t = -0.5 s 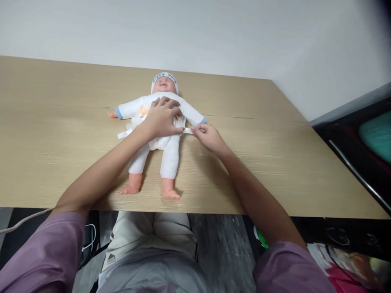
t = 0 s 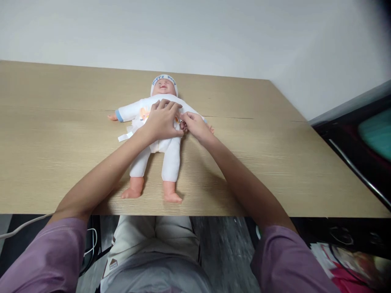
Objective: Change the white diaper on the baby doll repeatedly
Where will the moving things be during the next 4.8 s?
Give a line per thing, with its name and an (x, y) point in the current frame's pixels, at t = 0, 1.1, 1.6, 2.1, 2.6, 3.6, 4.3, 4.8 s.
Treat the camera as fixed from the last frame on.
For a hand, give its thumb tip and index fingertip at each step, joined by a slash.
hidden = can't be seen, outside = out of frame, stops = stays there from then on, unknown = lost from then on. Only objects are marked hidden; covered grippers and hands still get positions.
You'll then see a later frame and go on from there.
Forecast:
left hand: (181, 130)/(184, 109) (148, 113)/(141, 117) (135, 122)/(129, 122) (131, 127)/(120, 133) (154, 108)/(143, 117) (144, 106)/(143, 112) (159, 150)/(145, 151) (155, 148)/(149, 147)
right hand: (175, 110)/(183, 122) (179, 134)/(171, 116) (174, 129)/(168, 113) (128, 122)/(140, 134) (144, 104)/(156, 116) (160, 106)/(163, 108) (166, 153)/(169, 152) (164, 154)/(163, 149)

